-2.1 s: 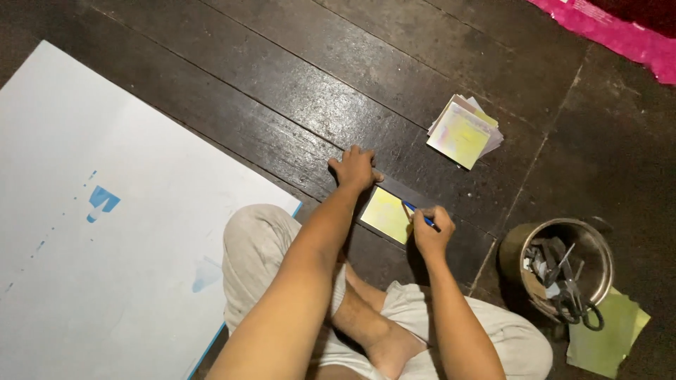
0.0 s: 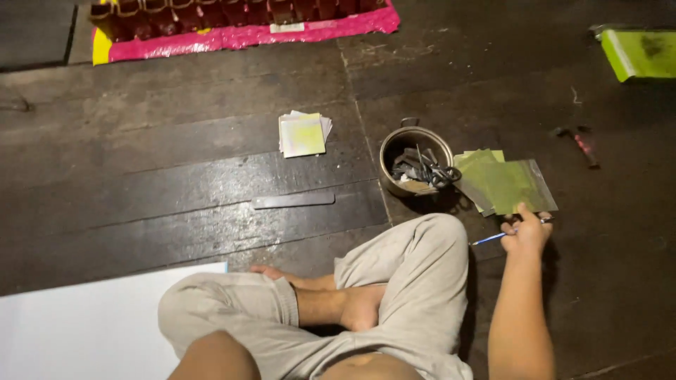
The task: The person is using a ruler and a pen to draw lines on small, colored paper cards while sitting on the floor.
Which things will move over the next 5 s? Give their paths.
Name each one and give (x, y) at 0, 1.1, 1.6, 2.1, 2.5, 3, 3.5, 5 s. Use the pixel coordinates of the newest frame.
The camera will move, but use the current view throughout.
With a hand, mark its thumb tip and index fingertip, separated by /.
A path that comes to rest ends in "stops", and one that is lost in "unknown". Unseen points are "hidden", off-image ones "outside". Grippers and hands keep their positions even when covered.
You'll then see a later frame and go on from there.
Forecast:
metal ruler: (294, 199) (294, 199) (294, 199) (294, 199) (294, 199) (309, 189) (310, 190) (283, 167)
blue pen: (505, 233) (495, 334) (514, 346) (503, 249) (424, 192) (363, 144) (358, 120) (369, 210)
yellow-green paper card: (520, 187) (488, 177) stops
yellow and pink paper card: (302, 136) (302, 136) (302, 136) (302, 136) (302, 136) (315, 128) (317, 117) (318, 199)
right hand: (524, 201)/(541, 209) (472, 286)/(484, 279) (463, 321)/(470, 304) (492, 243)/(504, 236) (375, 175)/(384, 156) (327, 153)/(327, 135) (328, 125)/(328, 122) (333, 221)/(328, 210)

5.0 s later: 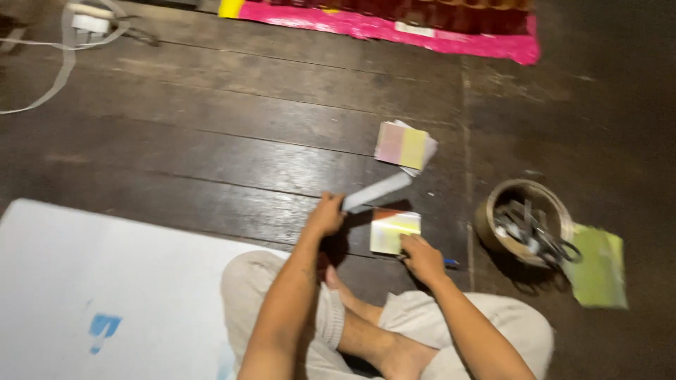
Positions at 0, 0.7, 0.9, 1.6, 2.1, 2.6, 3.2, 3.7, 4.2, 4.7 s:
metal ruler: (372, 192) (370, 209) (369, 208) (370, 210) (370, 209) (370, 209) (371, 209) (371, 208) (372, 210) (399, 227)
yellow and pink paper card: (394, 232) (384, 239) (384, 237) (382, 237) (382, 236) (383, 235) (381, 235) (382, 233) (380, 236) (382, 242)
left hand: (344, 214)/(343, 198) (337, 224)/(345, 206) (337, 224)/(344, 207) (337, 225)/(344, 207) (336, 224)/(344, 206) (337, 224)/(345, 205) (337, 223)/(344, 205) (337, 223)/(344, 204) (339, 225)/(346, 206) (371, 227)/(375, 219)
right hand: (403, 260)/(400, 247) (384, 263)/(397, 234) (385, 256)/(396, 232) (383, 253)/(395, 230) (383, 250)/(395, 230) (384, 251)/(394, 230) (382, 248)/(394, 230) (383, 247)/(395, 229) (389, 248)/(400, 231) (388, 253)/(395, 243)

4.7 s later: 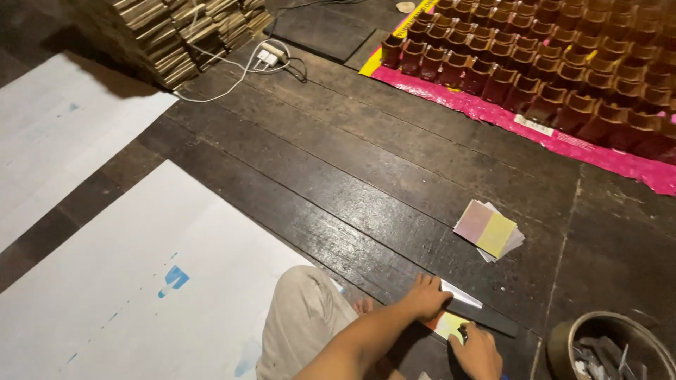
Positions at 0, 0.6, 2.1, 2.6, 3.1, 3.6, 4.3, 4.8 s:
blue pen: (510, 378) (512, 379) (510, 302) (463, 320) (472, 323) (504, 341) (476, 325) (540, 358)
left hand: (442, 302)/(448, 295) (442, 313)/(450, 300) (443, 298)/(437, 283) (443, 298)/(437, 281) (444, 298)/(437, 281) (443, 297)/(436, 280) (443, 298)/(436, 281) (445, 326)/(448, 303)
right hand: (453, 338)/(464, 330) (468, 334)/(477, 317) (498, 311)/(492, 303) (451, 320)/(457, 320) (458, 320)/(462, 319) (493, 337)/(497, 336) (467, 323)/(470, 322) (539, 365)/(538, 358)

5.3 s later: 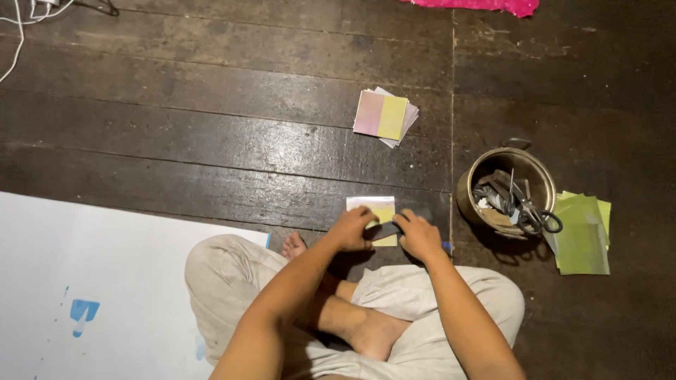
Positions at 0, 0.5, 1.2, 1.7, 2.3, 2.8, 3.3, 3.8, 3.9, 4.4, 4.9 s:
metal ruler: (383, 230) (402, 199) (414, 186) (401, 195) (380, 201) (365, 198) (352, 191) (351, 192) (353, 194) (368, 190) (369, 194)
blue pen: (445, 246) (456, 258) (427, 211) (419, 209) (447, 231) (421, 208) (409, 205) (406, 208) (408, 209) (362, 199) (358, 201)
yellow and pink paper card: (373, 215) (368, 234) (356, 213) (360, 209) (362, 207) (347, 209) stops
left hand: (370, 247)/(375, 220) (357, 250)/(356, 199) (343, 214)/(337, 195) (359, 232)/(341, 197) (359, 228)/(347, 196) (356, 225)/(337, 191) (354, 228)/(339, 192) (338, 199)/(337, 194) (337, 192)/(334, 187) (337, 190)/(327, 177) (338, 188)/(327, 177)
right hand: (405, 239)/(395, 219) (415, 229)/(424, 214) (415, 219)/(425, 204) (411, 222)/(418, 205) (403, 220)/(401, 203) (378, 201)/(376, 194) (366, 202)/(371, 196) (362, 202)/(369, 196) (363, 202)/(370, 195) (361, 199)/(366, 202) (352, 202)/(359, 204)

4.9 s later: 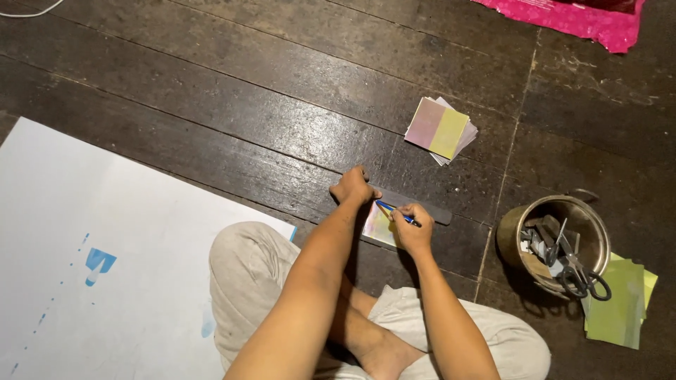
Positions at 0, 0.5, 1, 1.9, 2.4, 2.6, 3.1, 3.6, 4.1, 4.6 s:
metal ruler: (411, 207) (415, 202) (409, 201) (411, 208) (422, 236) (445, 232) (458, 222) (454, 221) (405, 217) (400, 205)
blue pen: (399, 214) (438, 225) (393, 211) (464, 238) (486, 248) (508, 270) (492, 253) (478, 236) (464, 221) (463, 219)
yellow and pink paper card: (382, 224) (382, 224) (382, 224) (382, 224) (382, 224) (404, 235) (388, 238) (400, 226) stops
left hand: (379, 193)/(369, 180) (381, 192)/(373, 178) (378, 193)/(368, 178) (380, 208)/(380, 188) (393, 233)/(400, 198) (383, 244)/(399, 212) (386, 265)/(379, 233) (415, 241)/(395, 211) (396, 240)/(374, 205) (390, 225)/(384, 206)
right hand: (392, 213)/(399, 217) (434, 223)/(439, 227) (390, 210)/(395, 213) (464, 233)/(464, 218) (441, 258)/(444, 239) (461, 261)/(471, 245) (457, 253)/(472, 242) (453, 252)/(468, 240) (424, 233)/(426, 219) (417, 220)/(420, 207)

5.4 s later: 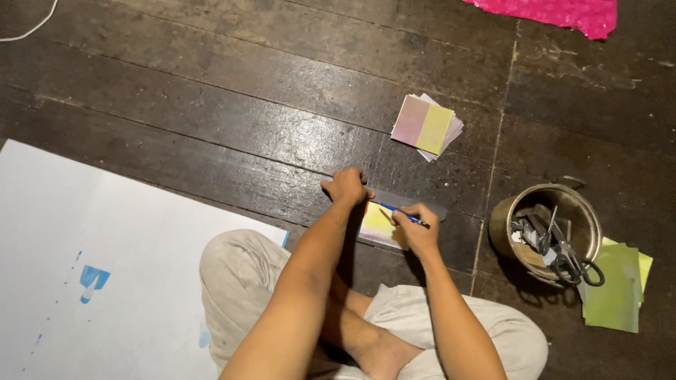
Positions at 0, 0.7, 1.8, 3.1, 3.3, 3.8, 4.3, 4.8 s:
metal ruler: (408, 204) (405, 201) (404, 204) (448, 201) (451, 203) (431, 201) (397, 203) (386, 194)
blue pen: (406, 214) (433, 221) (456, 230) (491, 277) (488, 275) (482, 268) (460, 239) (451, 228)
yellow and pink paper card: (381, 224) (381, 224) (381, 224) (388, 241) (389, 234) (388, 215) stops
left hand: (368, 194)/(363, 181) (366, 191)/(363, 177) (368, 189)/(369, 177) (386, 259)/(388, 226) (399, 252)/(390, 220) (390, 224)/(385, 195) (390, 227)/(365, 192) (374, 200)/(369, 189)
right hand: (393, 216)/(400, 216) (425, 219)/(428, 219) (450, 224)/(457, 224) (452, 240)/(468, 221) (451, 238)/(466, 221) (438, 237)/(450, 217) (414, 221)/(409, 204) (406, 210)/(404, 198)

